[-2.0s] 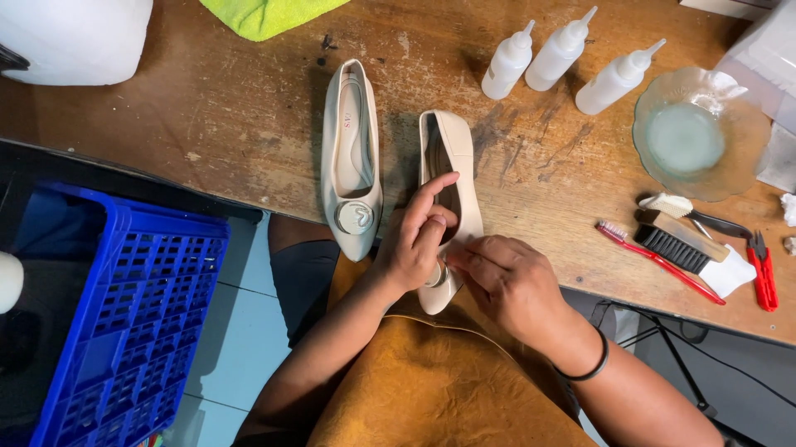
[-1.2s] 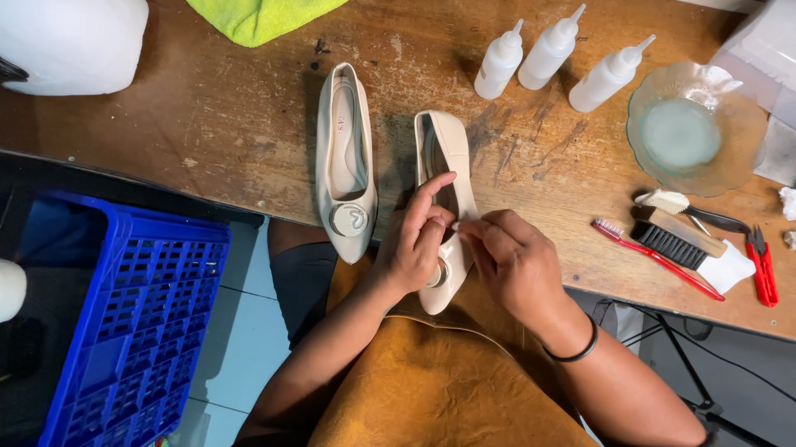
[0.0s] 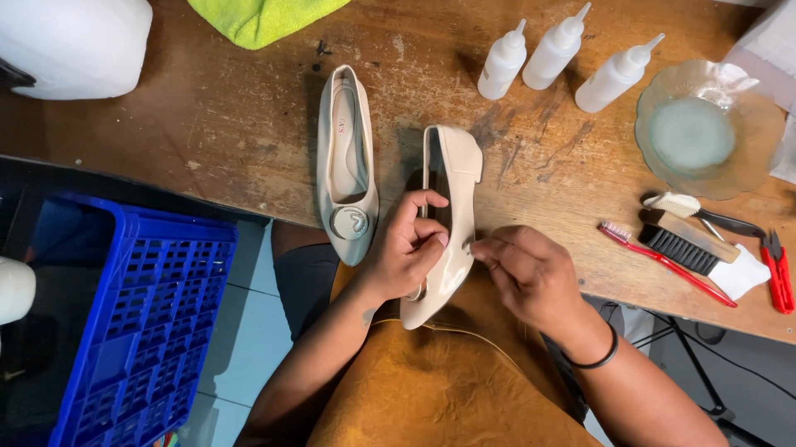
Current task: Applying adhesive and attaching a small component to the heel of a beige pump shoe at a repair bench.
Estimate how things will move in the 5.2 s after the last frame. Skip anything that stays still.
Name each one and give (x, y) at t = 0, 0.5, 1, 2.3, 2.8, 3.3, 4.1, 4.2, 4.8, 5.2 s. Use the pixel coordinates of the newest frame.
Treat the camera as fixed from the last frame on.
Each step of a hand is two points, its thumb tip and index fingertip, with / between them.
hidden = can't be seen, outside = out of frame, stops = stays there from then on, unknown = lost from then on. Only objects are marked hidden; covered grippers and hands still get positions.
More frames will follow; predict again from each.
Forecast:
beige pump shoe: (453, 223) (447, 225) (446, 224) (457, 228) (459, 232) (458, 235) (453, 244) (454, 246) (461, 248) (461, 250)
small white wad of tissue: (469, 248) (450, 275) (461, 231) (454, 282) (463, 240) (476, 238) (473, 239) (459, 262) (470, 236) (464, 256)
left hand: (441, 240)/(446, 206) (433, 238)/(437, 207) (437, 234)/(442, 200) (456, 239)/(461, 211) (451, 230)/(471, 218) (447, 231)/(462, 215) (443, 243)/(466, 212) (444, 246)/(465, 213) (451, 267)/(470, 228) (451, 268)/(472, 229)
right hand: (477, 252)/(472, 252) (466, 271)/(454, 271) (469, 236)/(461, 238) (470, 285)/(464, 283) (473, 244)/(466, 244) (487, 236)/(479, 239) (485, 241)/(476, 243) (478, 253)/(464, 257) (487, 234)/(477, 237) (478, 246)/(467, 250)

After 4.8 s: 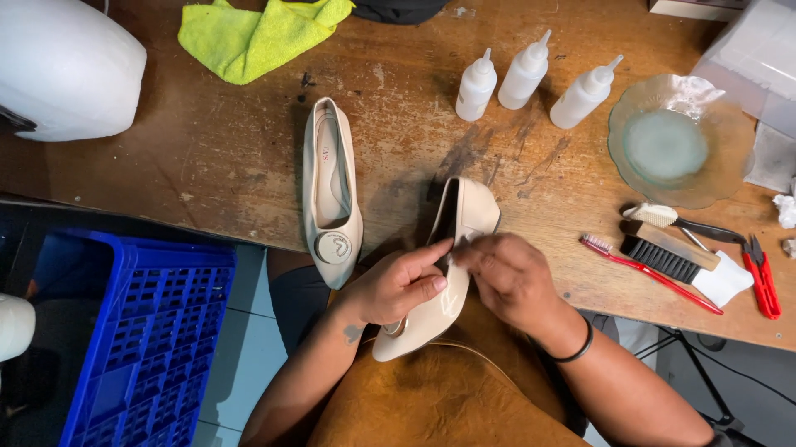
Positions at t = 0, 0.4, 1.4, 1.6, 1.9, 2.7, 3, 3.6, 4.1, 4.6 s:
beige pump shoe: (448, 267) (448, 268) (446, 266) (449, 268) (451, 270) (464, 280) (467, 287) stops
small white wad of tissue: (453, 256) (447, 276) (460, 247) (484, 221) (476, 232) (477, 263) (482, 256) (517, 234) (495, 281) (518, 267)
left hand: (439, 286)/(457, 247) (439, 287)/(458, 247) (466, 247)/(478, 189) (467, 270)/(482, 196) (468, 267)/(482, 194) (479, 283)/(491, 220) (483, 292)/(502, 226) (475, 292)/(497, 221) (476, 291)/(493, 215) (473, 292)/(487, 209)
right hand: (468, 253)/(459, 256) (459, 265)/(450, 270) (471, 234)/(471, 237) (495, 220)/(495, 225) (485, 236)/(489, 239) (486, 263)/(490, 265) (494, 253)/(492, 252) (520, 245)/(521, 237) (513, 283)/(508, 272) (533, 265)/(530, 264)

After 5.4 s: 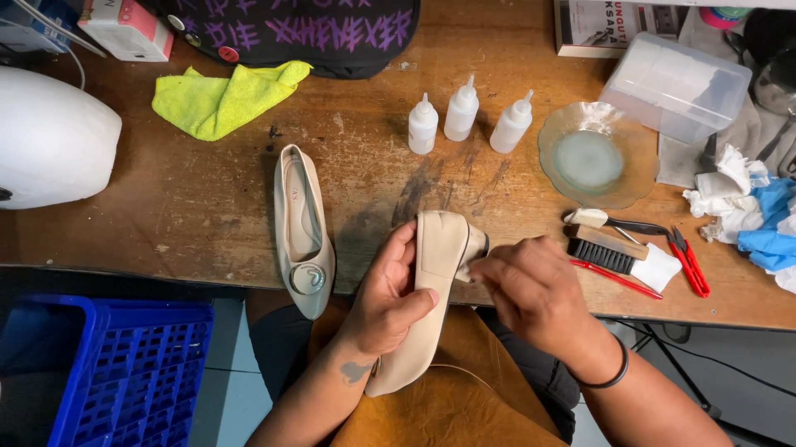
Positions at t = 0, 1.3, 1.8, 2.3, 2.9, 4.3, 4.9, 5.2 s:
beige pump shoe: (429, 296) (439, 287) (433, 298) (424, 289) (417, 278) (412, 225) (417, 233) (431, 245)
small white wad of tissue: (464, 272) (513, 248) (485, 258) (464, 276) (460, 293) (464, 238) (484, 215) (490, 234)
left hand: (433, 297)/(430, 218) (445, 320)/(437, 242) (470, 316)/(468, 270) (463, 307)/(467, 277) (458, 300)/(458, 285) (441, 250)/(442, 238) (441, 259)/(441, 239) (447, 275)/(453, 256)
right hand: (479, 266)/(476, 267) (525, 254)/(523, 253) (495, 275)/(496, 268) (480, 295)/(477, 276) (485, 298)/(473, 281) (475, 239)/(475, 235) (499, 218)/(500, 223) (504, 235)/(501, 241)

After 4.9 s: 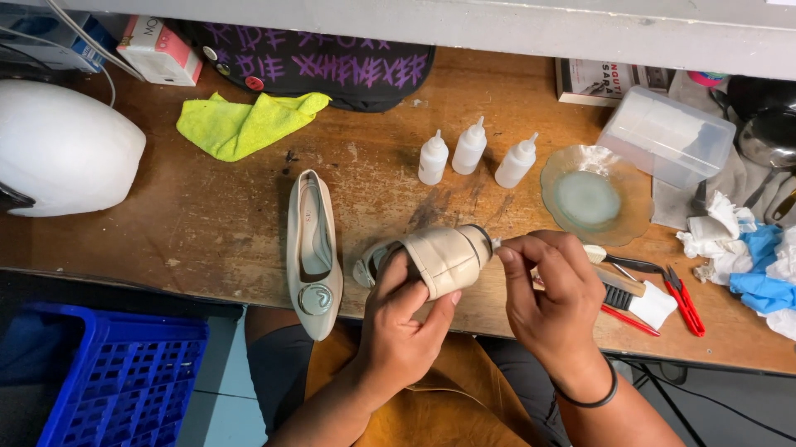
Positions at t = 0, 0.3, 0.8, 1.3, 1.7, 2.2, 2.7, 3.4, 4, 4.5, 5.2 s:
beige pump shoe: (433, 258) (446, 269) (444, 274) (443, 284) (437, 290) (437, 292) (434, 293) (434, 291) (437, 292) (440, 292) (451, 292)
small white wad of tissue: (495, 245) (500, 263) (492, 278) (482, 285) (475, 294) (486, 291) (478, 299) (473, 304) (479, 299) (487, 287) (493, 294)
left hand: (454, 284)/(456, 265) (461, 299)/(467, 281) (459, 289)/(465, 281) (462, 272)/(478, 278) (466, 274)/(453, 308) (468, 278)/(452, 309) (468, 277)/(469, 298) (469, 276)/(478, 289) (471, 277)/(479, 291) (471, 279)/(468, 303) (476, 279)/(467, 304)
right hand: (509, 248)/(510, 252) (514, 264)/(510, 270) (504, 282)/(507, 285) (509, 294)/(485, 287) (512, 309)/(487, 294) (519, 296)/(493, 288) (507, 307)/(487, 294) (503, 318)/(481, 298) (510, 318)/(487, 299) (516, 318)/(490, 294) (525, 291)/(503, 292)

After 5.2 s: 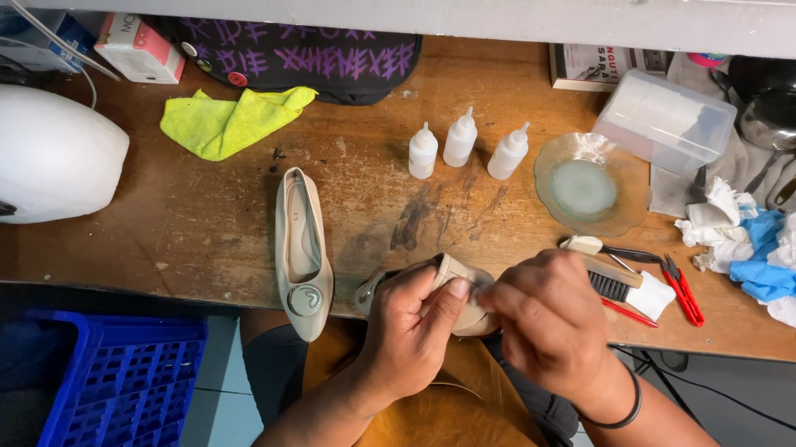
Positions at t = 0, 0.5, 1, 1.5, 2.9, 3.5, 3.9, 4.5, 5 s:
beige pump shoe: (435, 294) (447, 295) (452, 297) (447, 286) (433, 295) (431, 310) (437, 317) (437, 308) (437, 292)
small white wad of tissue: (479, 296) (524, 274) (498, 294) (492, 299) (468, 308) (459, 334) (446, 319) (460, 324) (467, 315)
left hand: (461, 281)/(453, 306) (448, 275)/(424, 314) (453, 273)/(421, 309) (454, 259)/(425, 297) (420, 303)/(404, 316) (424, 291)/(416, 322) (426, 301)/(444, 323) (428, 303)/(424, 322) (428, 316)/(430, 323)
right hand: (512, 292)/(490, 293) (562, 270)/(530, 280) (527, 286)/(501, 295) (525, 306)/(494, 298) (491, 294)/(475, 305) (483, 332)/(469, 332) (469, 316)/(455, 319) (476, 314)/(464, 323) (485, 317)/(468, 321)

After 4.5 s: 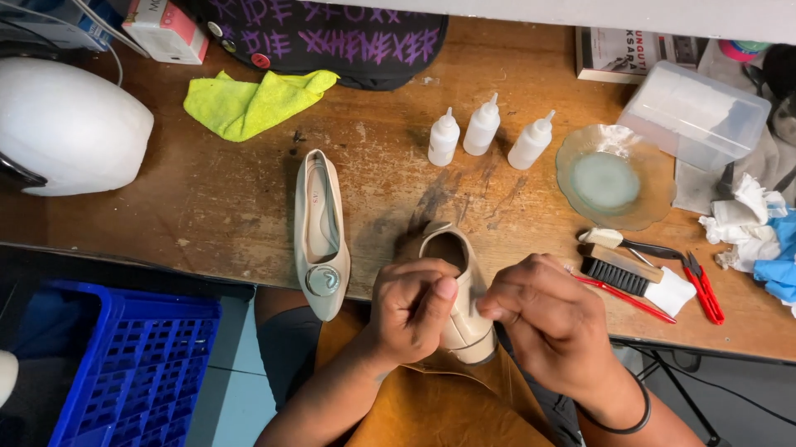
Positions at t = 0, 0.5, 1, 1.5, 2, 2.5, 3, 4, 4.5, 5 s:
beige pump shoe: (456, 291) (457, 275) (460, 281) (459, 281) (449, 271) (448, 263) (439, 270) (400, 269) (409, 273) (418, 275)
small white wad of tissue: (479, 307) (487, 298) (470, 314) (460, 301) (470, 291) (467, 286) (456, 280) (451, 292) (429, 313) (432, 286)
left hand: (449, 285)/(443, 305) (449, 297)/(448, 306) (447, 304)/(452, 315) (448, 307)/(449, 317) (432, 291)/(442, 296) (442, 285)/(438, 299) (434, 278)/(429, 294) (403, 290)/(398, 315) (390, 278)/(382, 309) (388, 279)/(406, 296)
right hand: (496, 297)/(483, 306) (505, 300)/(488, 305) (494, 307)/(473, 313) (488, 290)/(469, 297) (484, 282)/(472, 288) (487, 281)/(469, 287) (469, 287)/(456, 288) (462, 294)/(457, 294) (442, 304)/(431, 311) (445, 280)/(434, 293)

